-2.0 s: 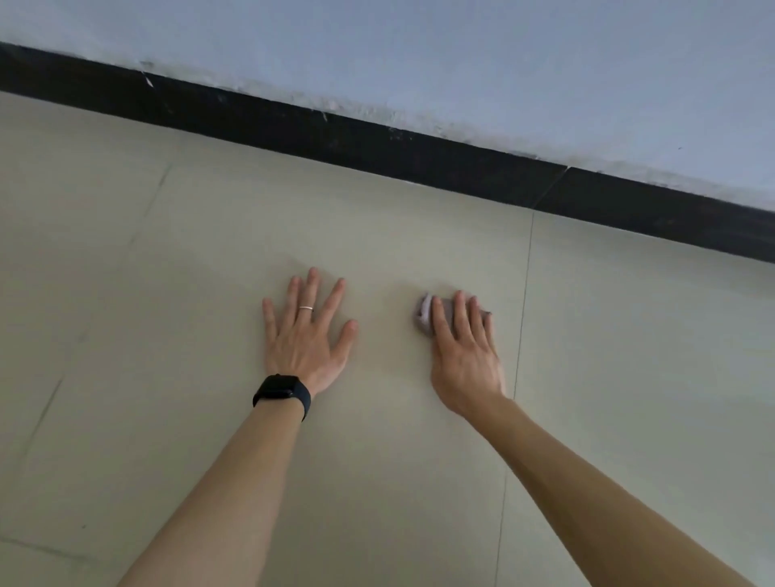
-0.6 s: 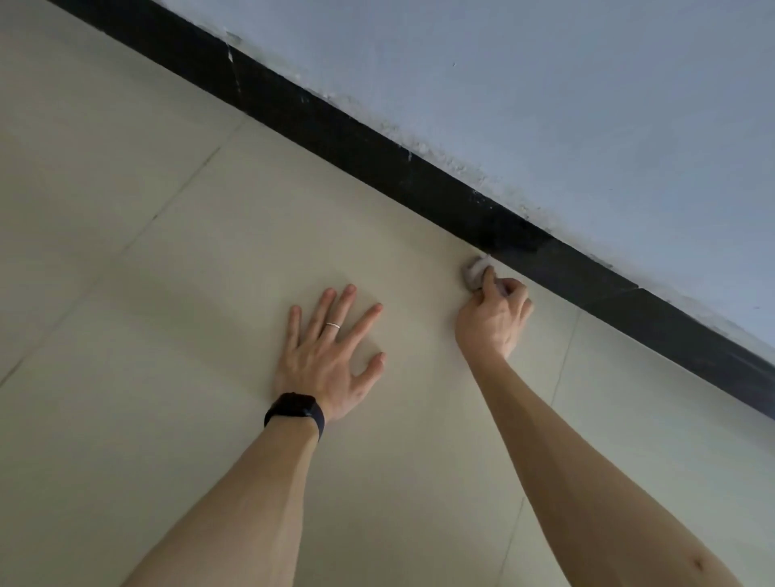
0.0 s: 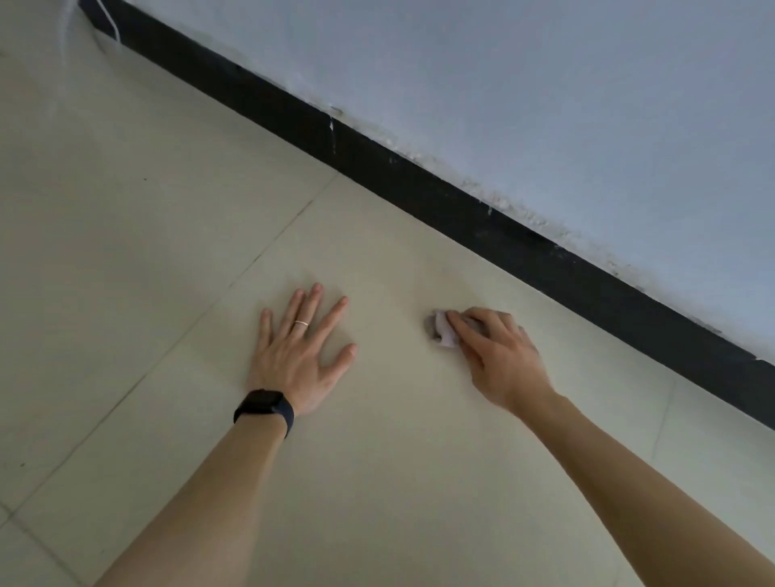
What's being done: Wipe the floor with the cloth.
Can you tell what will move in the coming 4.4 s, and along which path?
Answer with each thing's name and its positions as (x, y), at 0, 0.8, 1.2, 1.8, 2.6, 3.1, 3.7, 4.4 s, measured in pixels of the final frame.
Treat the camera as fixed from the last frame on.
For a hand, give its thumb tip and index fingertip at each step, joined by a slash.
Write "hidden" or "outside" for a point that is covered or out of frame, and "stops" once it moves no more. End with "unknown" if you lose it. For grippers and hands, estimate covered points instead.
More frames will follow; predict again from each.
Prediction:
small gray cloth: (451, 327) (384, 282) (368, 244) (316, 204) (361, 390) outside (312, 490) outside
left hand: (350, 344)/(340, 295) (348, 344)/(337, 293) (348, 345)/(336, 292) (347, 345)/(337, 292) (332, 339)/(337, 298) (265, 505)/(250, 447) outside/(82, 583) outside
right hand: (467, 340)/(456, 312) (413, 296)/(392, 267) (391, 262)/(378, 232) (338, 216)/(322, 195) (386, 411)/(359, 375) outside/(302, 582) (331, 518)/(317, 473) outside

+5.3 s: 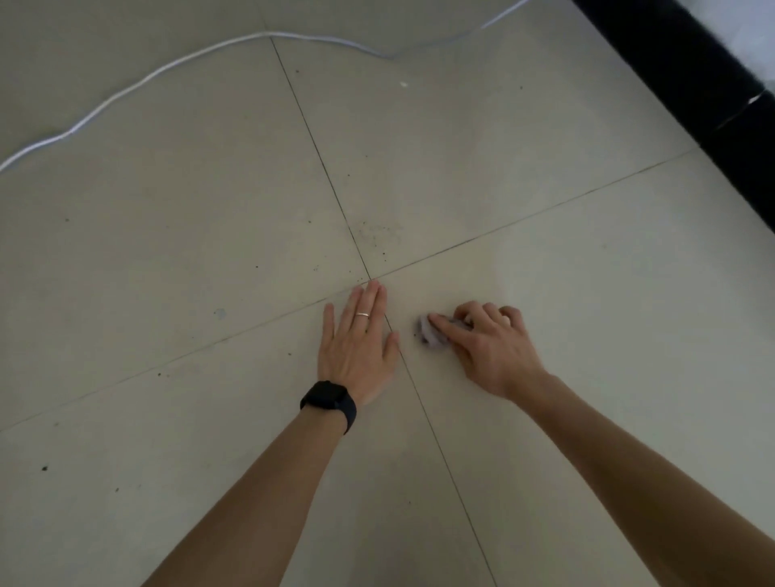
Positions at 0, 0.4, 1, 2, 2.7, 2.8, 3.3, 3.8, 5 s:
small gray cloth: (436, 330) (412, 283) (562, 296) (618, 201) (526, 204) (573, 179) (625, 144) (541, 105) (504, 168)
left hand: (392, 331)/(381, 287) (397, 315)/(394, 279) (527, 274)/(516, 233) (524, 278)/(513, 234) (525, 283)/(510, 236) (523, 283)/(509, 238) (511, 192)/(492, 151) (510, 195)/(489, 151) (510, 195)/(484, 154)
right hand: (457, 341)/(439, 314) (429, 300)/(418, 270) (573, 315)/(570, 281) (633, 221)/(629, 193) (550, 216)/(529, 182) (590, 201)/(581, 162) (642, 158)/(641, 126) (546, 109)/(549, 99) (516, 194)/(516, 153)

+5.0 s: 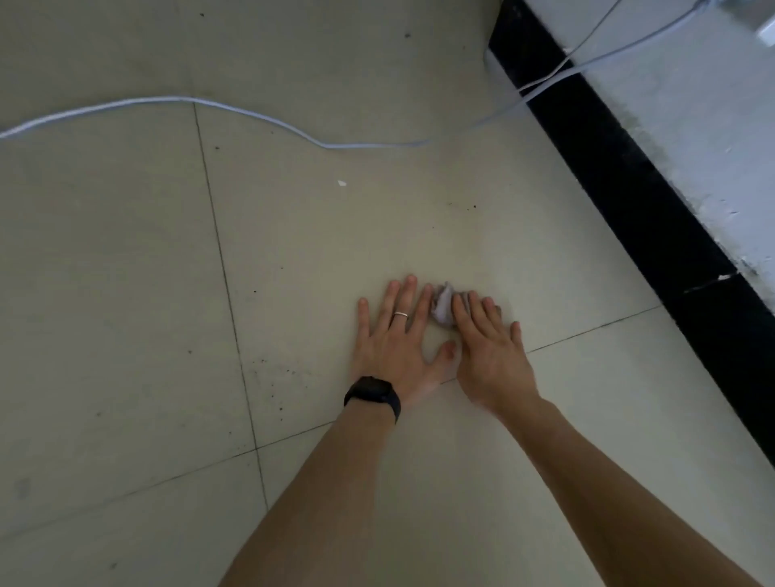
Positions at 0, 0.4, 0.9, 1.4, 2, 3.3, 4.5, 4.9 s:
small gray cloth: (448, 305) (447, 303) (311, 266) (360, 271) (304, 467) outside hidden hidden
left hand: (451, 342)/(426, 286) (209, 297)/(185, 264) (197, 298)/(176, 266) (197, 300)/(179, 268) (217, 330)/(201, 288) outside unknown
right hand: (459, 339)/(463, 290) (469, 347)/(463, 290) (349, 289)/(322, 240) (380, 306)/(370, 253) (334, 509)/(307, 439) outside unknown

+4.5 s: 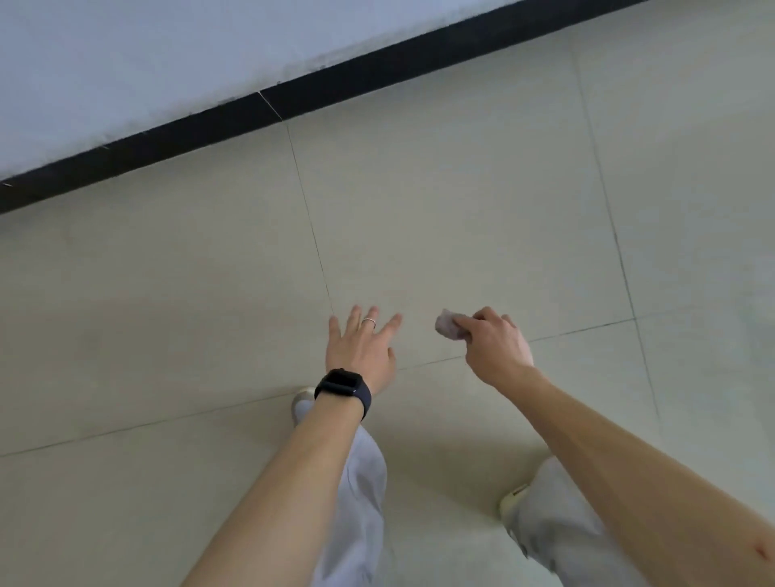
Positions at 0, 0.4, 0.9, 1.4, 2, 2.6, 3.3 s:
small gray cloth: (452, 324) hidden hidden hidden hidden hidden outside
left hand: (385, 344)/(395, 309) outside unknown

